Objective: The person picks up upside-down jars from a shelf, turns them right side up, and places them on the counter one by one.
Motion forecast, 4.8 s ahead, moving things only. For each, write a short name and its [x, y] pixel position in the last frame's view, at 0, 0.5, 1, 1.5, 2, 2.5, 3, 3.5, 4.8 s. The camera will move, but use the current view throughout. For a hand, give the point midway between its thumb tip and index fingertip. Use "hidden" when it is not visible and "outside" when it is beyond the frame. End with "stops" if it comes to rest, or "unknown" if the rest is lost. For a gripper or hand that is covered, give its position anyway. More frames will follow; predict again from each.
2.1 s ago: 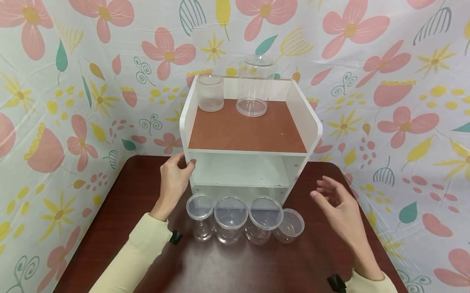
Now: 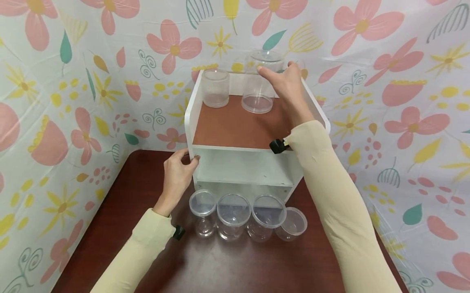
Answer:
tall clear plastic jar: [261, 81] [260, 82] [262, 80] [277, 83] [295, 106] [317, 125] [330, 140] [328, 157] [296, 180]
right hand: [283, 63] [272, 59] [274, 60] [295, 59] [323, 82] [348, 105] [365, 123] [359, 139] [327, 167]

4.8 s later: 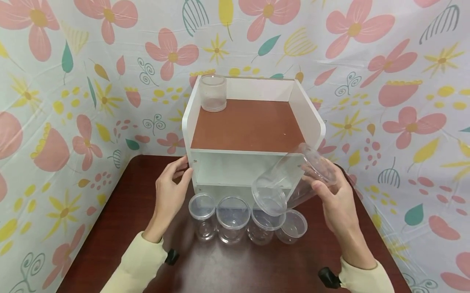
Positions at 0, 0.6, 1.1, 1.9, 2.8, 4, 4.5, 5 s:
tall clear plastic jar: [292, 181] [282, 186] [274, 188] [267, 189] [233, 183] [171, 173] [150, 172] [148, 179]
left hand: [197, 163] [226, 187] [248, 203] [250, 203] [214, 190] [145, 168] [129, 161] [142, 165]
right hand: [322, 167] [310, 172] [303, 174] [300, 177] [322, 150] [317, 147] stops

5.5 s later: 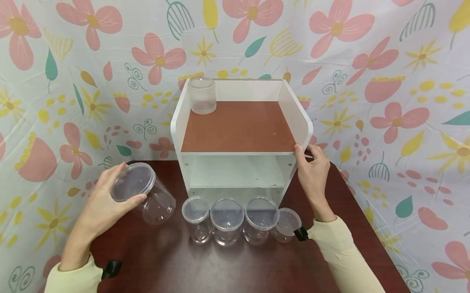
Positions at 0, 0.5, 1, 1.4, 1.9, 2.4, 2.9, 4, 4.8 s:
tall clear plastic jar: [145, 194] [158, 207] [163, 214] [167, 219] [169, 221] [170, 222] [169, 219] [183, 225] [183, 225]
left hand: [144, 178] [159, 193] [167, 200] [171, 205] [174, 210] [175, 211] [175, 211] [166, 155] [198, 83]

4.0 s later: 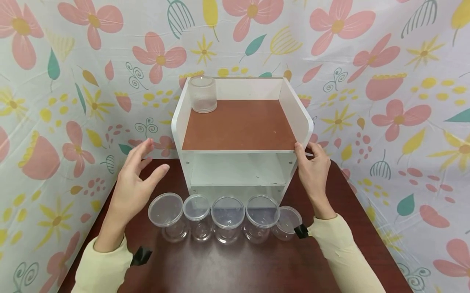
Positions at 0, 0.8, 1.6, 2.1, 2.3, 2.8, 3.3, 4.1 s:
short frosted plastic jar: [203, 94] [203, 94] [203, 94] [208, 96] [208, 96] [212, 95] [214, 95] [220, 96]
left hand: [167, 153] [198, 82] [219, 75] [216, 86] [215, 86] [224, 87] [223, 84] [226, 83]

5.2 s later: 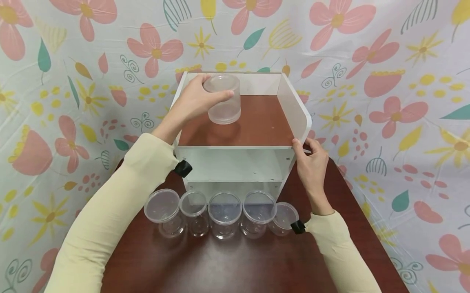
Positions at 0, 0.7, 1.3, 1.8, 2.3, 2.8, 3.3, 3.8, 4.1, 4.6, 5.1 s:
short frosted plastic jar: hidden [213, 115] [204, 132] [206, 152] [216, 168] [224, 180] [231, 185] [237, 189] stops

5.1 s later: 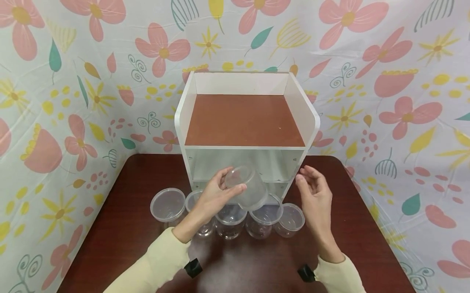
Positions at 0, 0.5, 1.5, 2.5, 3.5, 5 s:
short frosted plastic jar: [245, 187] [248, 187] [251, 187] [269, 188] [299, 184] [345, 178]
left hand: [246, 176] [248, 176] [247, 176] [230, 172] [193, 160] [195, 153]
right hand: [309, 172] [282, 188] [266, 195] [285, 192] [316, 184] [365, 174]

